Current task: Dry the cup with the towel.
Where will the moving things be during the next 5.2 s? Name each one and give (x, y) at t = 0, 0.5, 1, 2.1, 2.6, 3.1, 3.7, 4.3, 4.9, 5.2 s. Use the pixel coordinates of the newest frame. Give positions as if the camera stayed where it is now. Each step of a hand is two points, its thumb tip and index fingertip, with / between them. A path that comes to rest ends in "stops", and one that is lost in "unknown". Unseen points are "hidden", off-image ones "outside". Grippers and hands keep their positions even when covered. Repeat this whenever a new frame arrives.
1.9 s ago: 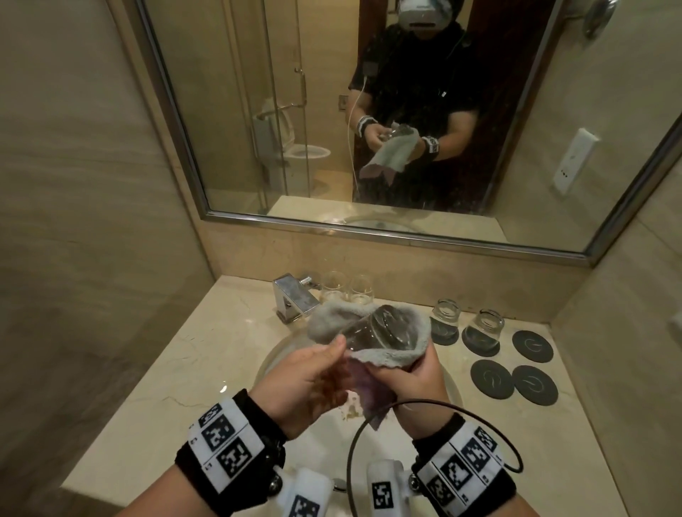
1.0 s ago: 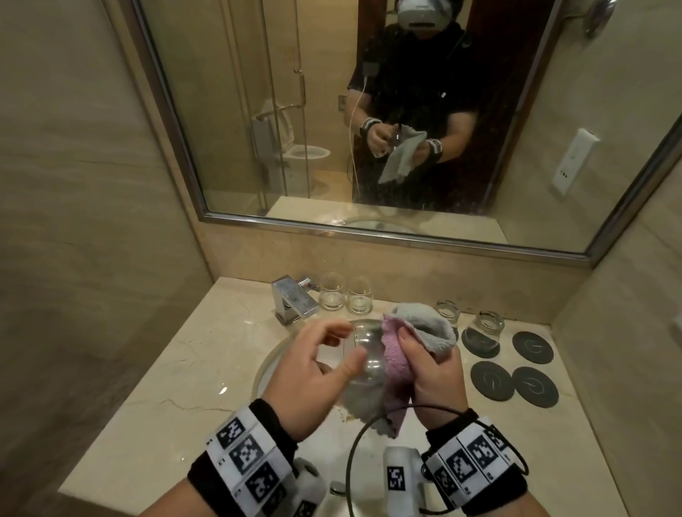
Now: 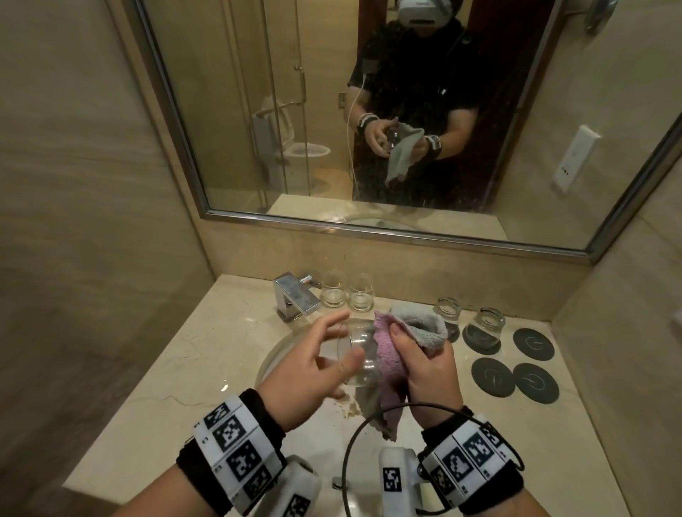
left hand: (368, 351)/(357, 311) (360, 332)/(353, 323) (380, 355)/(368, 327) (373, 330)/(359, 310) (376, 339)/(361, 328) (388, 384)/(387, 322) (378, 344)/(358, 318) (390, 387)/(381, 320) (377, 345)/(358, 315) (383, 374)/(366, 300)
right hand: (391, 330)/(391, 316) (392, 329)/(389, 320) (400, 333)/(395, 320) (403, 318)/(399, 313) (395, 322)/(399, 315) (400, 322)/(399, 315) (399, 323)/(397, 314) (400, 326)/(391, 317) (396, 323)/(395, 315) (399, 318)/(401, 309)

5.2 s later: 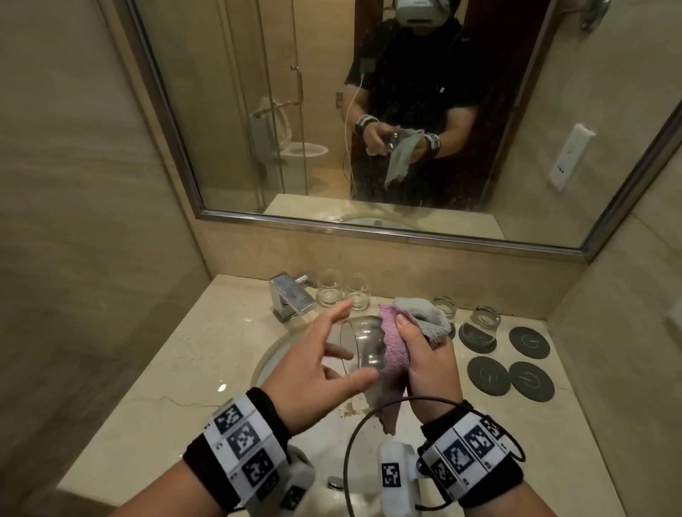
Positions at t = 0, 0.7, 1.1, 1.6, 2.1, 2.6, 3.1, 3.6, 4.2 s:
clear drinking glass: (365, 345) (374, 347) (376, 348) (365, 346) (356, 346) (349, 350) (356, 364) (356, 367) (336, 352)
grey and pink towel: (401, 343) (408, 342) (410, 342) (401, 343) (392, 343) (387, 343) (393, 358) (405, 361) (357, 395)
left hand: (375, 373)/(358, 299) (384, 372)/(378, 319) (389, 380)/(379, 311) (379, 376)/(360, 299) (360, 341)/(346, 314) (356, 356)/(343, 318) (370, 399)/(370, 326) (339, 363)/(344, 341) (310, 352)/(335, 346)
right hand: (392, 317)/(394, 308) (403, 321)/(398, 311) (405, 317)/(397, 316) (395, 319)/(393, 312) (391, 316)/(387, 309) (387, 323)/(382, 312) (386, 330)/(380, 327) (387, 369)/(393, 334) (386, 343)/(328, 390)

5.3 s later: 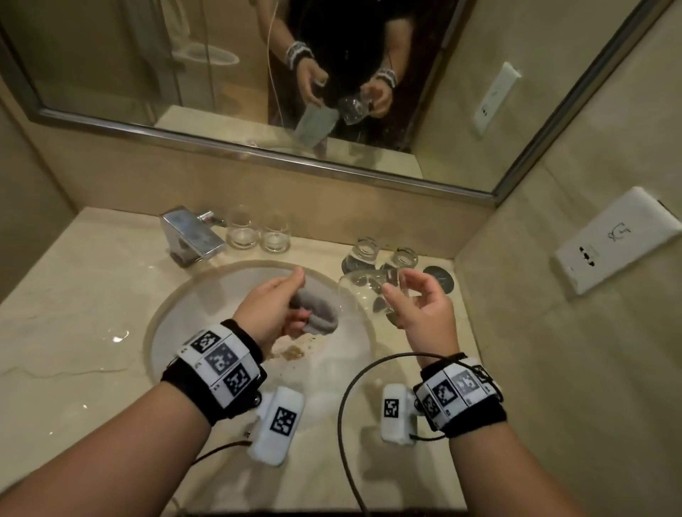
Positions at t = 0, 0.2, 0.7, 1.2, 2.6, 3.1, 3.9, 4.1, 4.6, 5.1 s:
clear drinking glass: (371, 292) (409, 285) (445, 270) stops
clear drinking glass: (275, 232) (275, 232) (275, 232) (275, 232) (287, 239) (264, 239) (234, 265) (223, 257) (254, 262) (243, 274)
grey and pink towel: (314, 310) (336, 305) (351, 290) (364, 286) (195, 292) (206, 285) (233, 280) (247, 290) (285, 300) (303, 288)
left hand: (304, 266)/(312, 284) (328, 262)/(332, 282) (346, 254)/(347, 267) (360, 251)/(361, 263) (168, 258)/(178, 268) (174, 247)/(191, 258) (214, 241)/(231, 258) (191, 246)/(217, 257) (227, 247)/(246, 258) (230, 257)/(243, 268)
right hand: (384, 285)/(399, 272) (411, 276)/(431, 266) (438, 259)/(458, 258) (436, 262)/(454, 258) (287, 246)/(290, 249) (284, 258)/(283, 261) (258, 282)/(257, 288) (287, 270)/(285, 273) (316, 259)/(314, 268) (310, 255)/(304, 241)

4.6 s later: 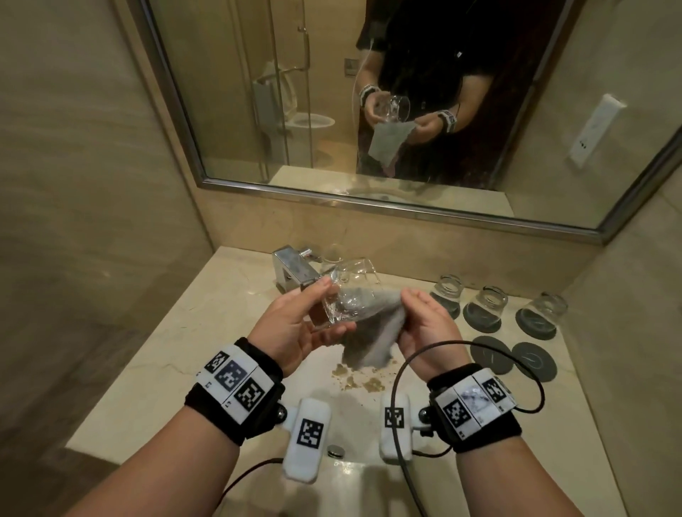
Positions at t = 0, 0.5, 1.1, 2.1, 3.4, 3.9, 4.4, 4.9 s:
clear drinking glass: (347, 290) (337, 300) (332, 299) (350, 298) (362, 303) stops
grey and pink towel: (372, 325) (388, 315) (358, 317) (373, 327) (386, 326) (383, 324) (386, 322) (389, 320)
left hand: (329, 276)/(340, 287) (330, 285)/(338, 295) (327, 290)/(339, 299) (346, 306)/(336, 273) (342, 295)/(337, 271) (330, 288)/(339, 296) (345, 310)/(341, 279) (354, 305)/(344, 269)
right hand: (400, 290)/(398, 298) (395, 287)/(390, 273) (351, 319)/(355, 314) (351, 334)/(345, 328) (358, 326)/(356, 309) (364, 337)/(357, 328) (362, 323)/(358, 315) (367, 318)/(360, 312)

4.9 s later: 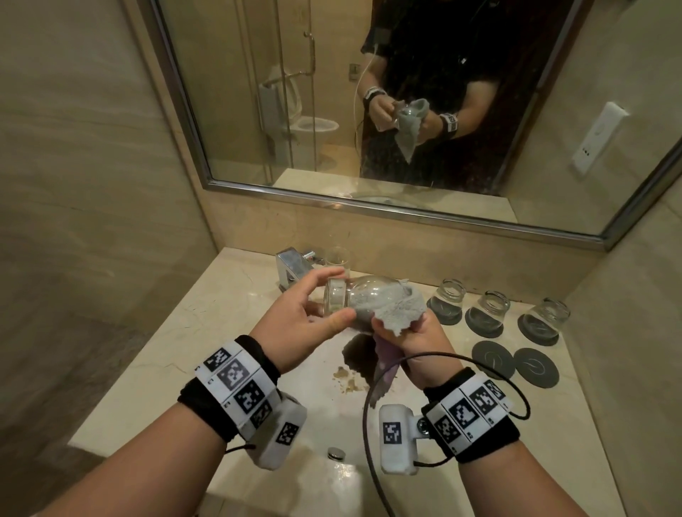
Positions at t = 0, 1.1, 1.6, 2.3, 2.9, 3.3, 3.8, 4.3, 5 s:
clear drinking glass: (363, 302) (362, 303) (370, 300) (374, 308) stops
grey and pink towel: (391, 323) (393, 320) (402, 319) (403, 326) (411, 322) stops
left hand: (357, 307)/(347, 271) (352, 310)/(351, 274) (351, 308)/(347, 271) (353, 293)/(351, 297) (361, 318)/(353, 275) (364, 322)/(352, 272) (351, 288)/(349, 281) (351, 286)/(348, 298) (359, 313)/(347, 272)
right hand: (370, 321)/(363, 314) (363, 318)/(367, 304) (387, 316)/(376, 306) (377, 319)/(382, 307) (396, 329)/(389, 309) (402, 328)/(386, 307) (407, 330)/(393, 304) (397, 324)/(386, 305) (400, 324)/(387, 299)

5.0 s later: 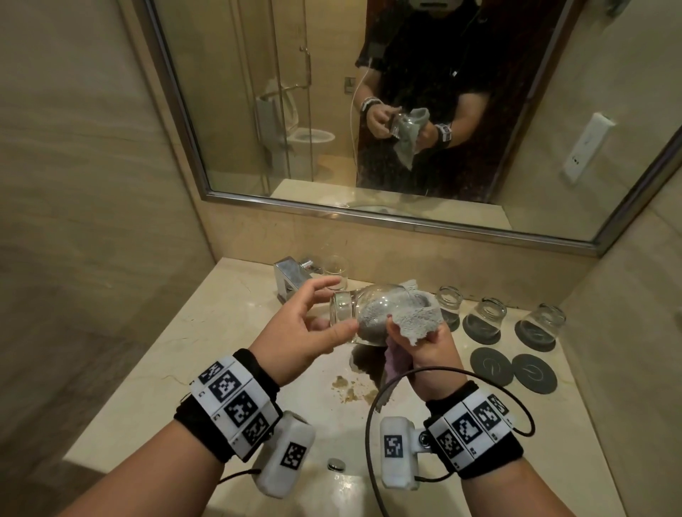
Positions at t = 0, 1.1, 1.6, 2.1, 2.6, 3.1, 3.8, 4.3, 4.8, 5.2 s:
clear drinking glass: (370, 313) (371, 313) (373, 320) (370, 314) (361, 318) (358, 320) (362, 319) (366, 315) (363, 318) (350, 305)
grey and pink towel: (406, 327) (406, 327) (405, 329) (399, 331) (390, 333) (386, 337) (393, 333) (396, 330) (388, 329) (386, 307)
left hand: (358, 320)/(345, 280) (360, 332)/(354, 286) (365, 338)/(365, 293) (362, 336)/(355, 292) (357, 339)/(353, 291) (360, 329)/(342, 279) (355, 336)/(350, 292) (361, 327)/(352, 284) (349, 306)/(339, 289) (329, 296)/(337, 297)
right hand: (398, 330)/(385, 306) (397, 331)/(385, 312) (392, 332)/(376, 310) (371, 333)/(362, 316) (365, 347)/(359, 324) (362, 344)/(362, 323) (381, 346)/(368, 315) (377, 329)/(374, 308) (356, 335)/(361, 318) (360, 322)/(374, 290)

